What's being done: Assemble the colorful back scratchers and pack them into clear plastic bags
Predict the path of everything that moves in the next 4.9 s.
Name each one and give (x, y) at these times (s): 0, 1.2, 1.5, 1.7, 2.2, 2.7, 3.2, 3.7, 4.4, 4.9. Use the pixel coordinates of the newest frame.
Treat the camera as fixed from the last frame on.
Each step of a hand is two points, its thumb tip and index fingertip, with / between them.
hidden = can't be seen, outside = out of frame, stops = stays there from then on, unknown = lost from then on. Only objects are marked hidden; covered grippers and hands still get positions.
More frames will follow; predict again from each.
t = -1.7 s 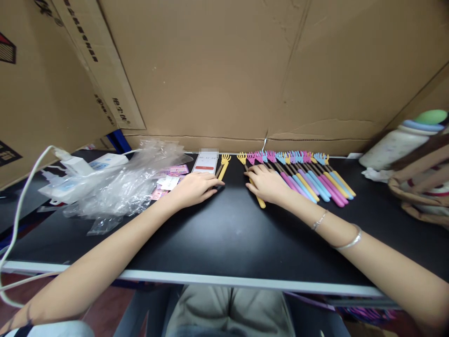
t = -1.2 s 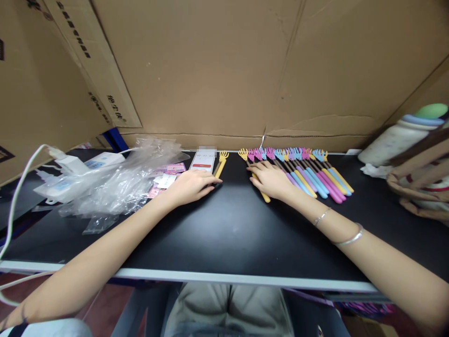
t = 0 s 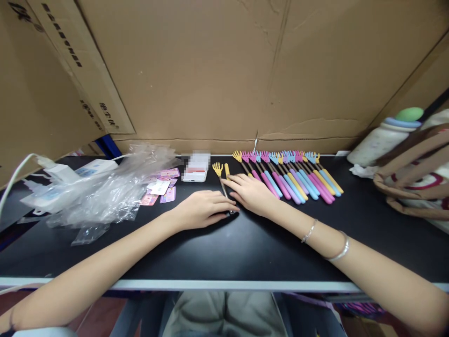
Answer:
metal rod with yellow claw head: (224, 188) (231, 222) (222, 208) (220, 199) (207, 182) (210, 177) (212, 178) stops
yellow plastic handle: (227, 172) (241, 197) (239, 178) (245, 166) (268, 166) (261, 181) (262, 179) (261, 179) (260, 182) (262, 183)
left hand: (227, 214)/(237, 211) (233, 226)/(234, 217) (226, 209)/(223, 206) (223, 201)/(221, 199) (211, 183)/(213, 180) (209, 180)/(212, 175) stops
right hand: (231, 191)/(223, 181) (236, 199)/(237, 196) (240, 181)/(236, 175) (246, 171)/(239, 164) (267, 169)/(261, 163) (262, 183)/(255, 177) (264, 182)/(255, 176) (262, 181)/(255, 176) (260, 182)/(256, 181) (259, 185)/(261, 181)

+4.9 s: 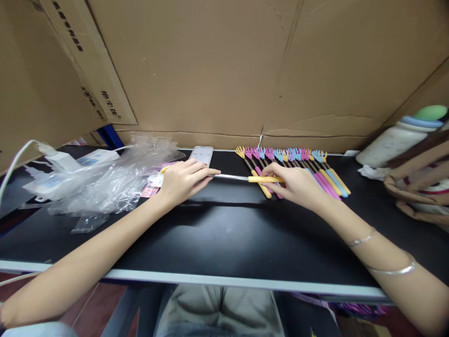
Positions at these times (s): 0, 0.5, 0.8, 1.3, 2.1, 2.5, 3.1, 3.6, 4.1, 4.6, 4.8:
right hand: (263, 182)/(265, 178) (264, 178)/(264, 179) (261, 181)/(266, 178) (262, 178)/(262, 178) (263, 177)/(262, 178) (260, 182)/(264, 177) (260, 180)/(262, 180) (260, 181)/(264, 189) (258, 184)/(260, 182) (257, 185)/(259, 188) (256, 187)/(257, 195)

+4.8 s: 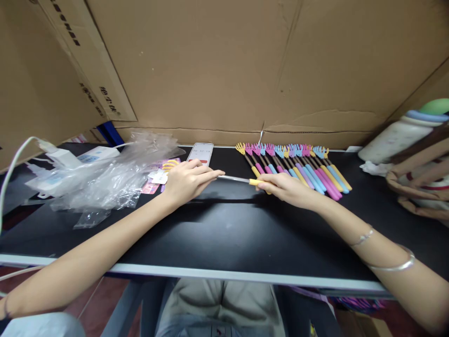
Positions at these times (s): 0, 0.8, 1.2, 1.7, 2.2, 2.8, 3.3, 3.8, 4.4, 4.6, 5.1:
metal rod with yellow claw head: (219, 176) (217, 178) (217, 177) (217, 176) (213, 171) (214, 172) (213, 168) (211, 170) stops
yellow plastic handle: (265, 184) (266, 178) (265, 180) (264, 184) (272, 172) (272, 178) (274, 168) (270, 171) (270, 181) (269, 178) (269, 175)
left hand: (214, 175)/(222, 172) (216, 179)/(219, 175) (216, 178)/(219, 175) (215, 177)/(220, 173) (208, 173)/(208, 170) (208, 173)/(210, 170) (207, 168)/(208, 166) (205, 171)/(207, 169) stops
right hand: (256, 183)/(258, 191) (257, 181)/(261, 176) (256, 181)/(258, 181) (254, 184)/(255, 189) (263, 176)/(267, 172) (264, 177)/(267, 183) (267, 170)/(273, 170) (267, 172)/(269, 176) (267, 181)/(272, 192) (265, 179)/(269, 182) (264, 176)/(271, 178)

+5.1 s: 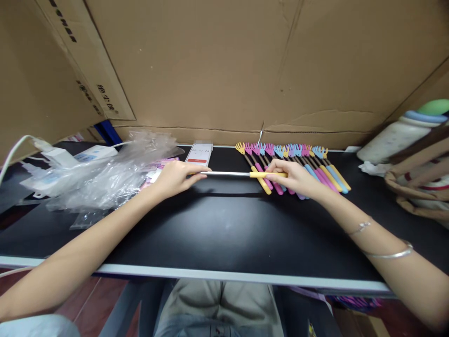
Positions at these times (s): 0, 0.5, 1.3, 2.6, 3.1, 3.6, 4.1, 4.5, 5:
yellow plastic handle: (269, 175) (269, 181) (270, 174) (269, 180) (270, 177) (270, 177) (269, 183) (268, 184) (271, 179)
left hand: (205, 174)/(209, 171) (206, 173)/(209, 170) (208, 174)/(210, 172) (210, 176)/(212, 172) (213, 180)/(215, 181) (211, 178)/(215, 176) (209, 177)/(212, 173) (210, 178)/(211, 176) (213, 179)/(214, 182)
right hand: (264, 176)/(270, 178) (267, 179)/(271, 190) (263, 175)/(265, 176) (264, 176)/(268, 188) (259, 180)/(264, 178) (257, 180)/(265, 183) (256, 184)/(261, 189) (255, 184)/(258, 191) (259, 179)/(264, 178)

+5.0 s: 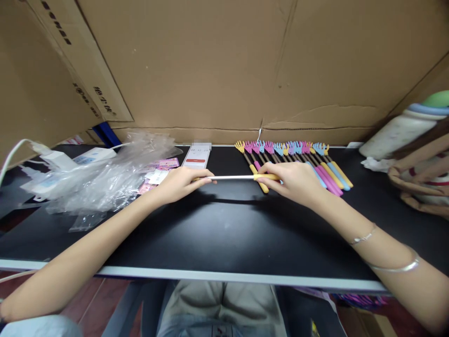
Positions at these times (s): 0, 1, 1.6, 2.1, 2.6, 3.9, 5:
metal rod with yellow claw head: (215, 178) (211, 164) (214, 162) (216, 167) stops
yellow plastic handle: (270, 177) (267, 164) (275, 165) (278, 167) (278, 169) (280, 163) (276, 170)
left hand: (211, 179)/(213, 182) (199, 166)/(201, 162) (198, 160)/(196, 159) (200, 167)/(197, 167) (197, 166)/(197, 166) (203, 162)/(198, 162) (197, 165)/(195, 164)
right hand: (258, 177)/(264, 176) (268, 165)/(270, 167) (272, 162)/(278, 166) (276, 162)/(283, 169) (274, 163)/(284, 172) (283, 159)/(290, 162) (277, 162)/(286, 172)

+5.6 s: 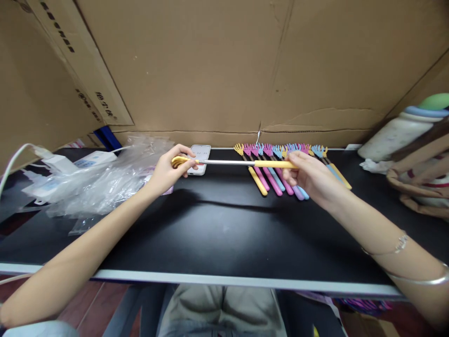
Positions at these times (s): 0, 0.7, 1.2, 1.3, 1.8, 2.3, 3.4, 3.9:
metal rod with yellow claw head: (213, 162) (212, 165) (212, 168) (212, 168) (212, 170) (210, 169) (213, 174) (214, 178)
yellow plastic handle: (276, 164) (273, 161) (272, 167) (271, 168) (271, 172) (268, 173) (271, 176) (269, 181)
left hand: (197, 161)/(193, 158) (199, 165)/(196, 166) (199, 167)/(196, 168) (200, 167)/(196, 169) (197, 169)/(196, 170) (198, 167)/(195, 164) (200, 173)/(200, 174) (204, 177)/(205, 180)
right hand: (284, 156)/(287, 162) (281, 159)/(280, 162) (281, 163)/(288, 176) (281, 164)/(289, 178) (278, 166)/(286, 183) (275, 167)/(282, 185) (273, 175)/(279, 184) (270, 176)/(277, 193)

